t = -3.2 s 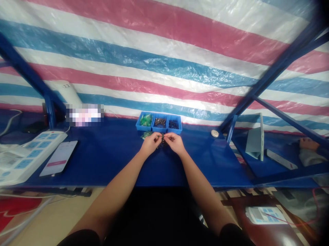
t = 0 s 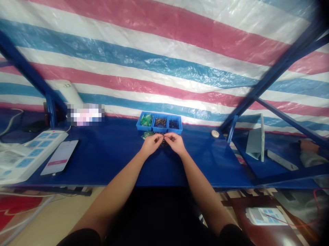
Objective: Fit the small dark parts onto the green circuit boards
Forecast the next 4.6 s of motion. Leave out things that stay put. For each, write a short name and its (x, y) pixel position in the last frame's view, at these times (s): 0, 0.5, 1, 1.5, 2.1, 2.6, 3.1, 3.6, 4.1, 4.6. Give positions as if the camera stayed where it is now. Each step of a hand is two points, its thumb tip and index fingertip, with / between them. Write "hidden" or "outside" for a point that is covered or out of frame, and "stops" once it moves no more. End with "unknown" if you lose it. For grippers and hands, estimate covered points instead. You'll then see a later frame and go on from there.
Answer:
right hand: (166, 138)/(165, 136) (165, 138)/(165, 136) (166, 137)/(164, 136) (166, 137)/(165, 135) (167, 136)/(166, 135) (175, 129)/(174, 126) (173, 136)/(172, 137) (171, 134)/(171, 135) (165, 137)/(167, 136) (166, 137)/(166, 136)

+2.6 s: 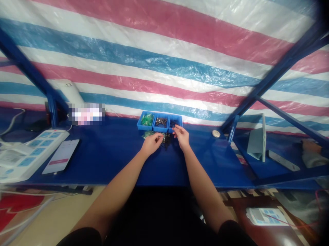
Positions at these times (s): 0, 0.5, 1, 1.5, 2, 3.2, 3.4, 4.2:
right hand: (176, 128)/(175, 125) (173, 136)/(173, 137) (172, 134)/(172, 134) (166, 136)/(168, 135) stops

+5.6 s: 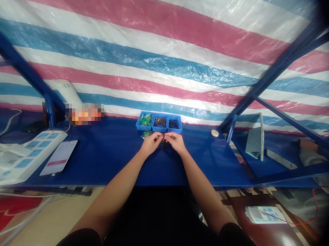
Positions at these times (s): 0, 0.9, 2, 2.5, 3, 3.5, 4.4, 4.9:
right hand: (166, 137)/(165, 135) (165, 138)/(164, 136) (166, 136)/(166, 136) (166, 137)/(166, 135) (177, 130)/(176, 128) (174, 133)/(172, 132) (172, 135)/(170, 136) (166, 138)/(163, 135)

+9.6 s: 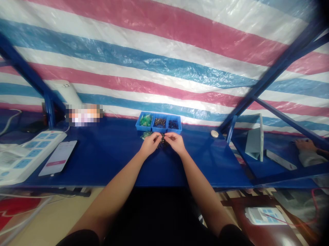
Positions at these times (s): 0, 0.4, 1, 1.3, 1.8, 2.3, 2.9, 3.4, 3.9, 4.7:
small green circuit board: (162, 137) (163, 136) (163, 136) (163, 137) (163, 137) (163, 137) (163, 136) (155, 132) (156, 133) (157, 133)
left hand: (161, 138)/(162, 138) (162, 138)/(162, 137) (162, 138)/(162, 137) (162, 138)/(162, 138) (161, 137)/(162, 137) (163, 140)/(165, 135) (162, 139)/(165, 135) (155, 134)/(156, 132) (156, 134)/(157, 133) (157, 135)/(159, 135)
right hand: (165, 138)/(165, 135) (166, 137)/(166, 135) (165, 138)/(165, 136) (165, 138)/(165, 136) (165, 138)/(165, 136) (166, 137)/(164, 138) (166, 137)/(165, 136) (171, 134)/(170, 134) (168, 140)/(165, 138) (170, 141)/(166, 140)

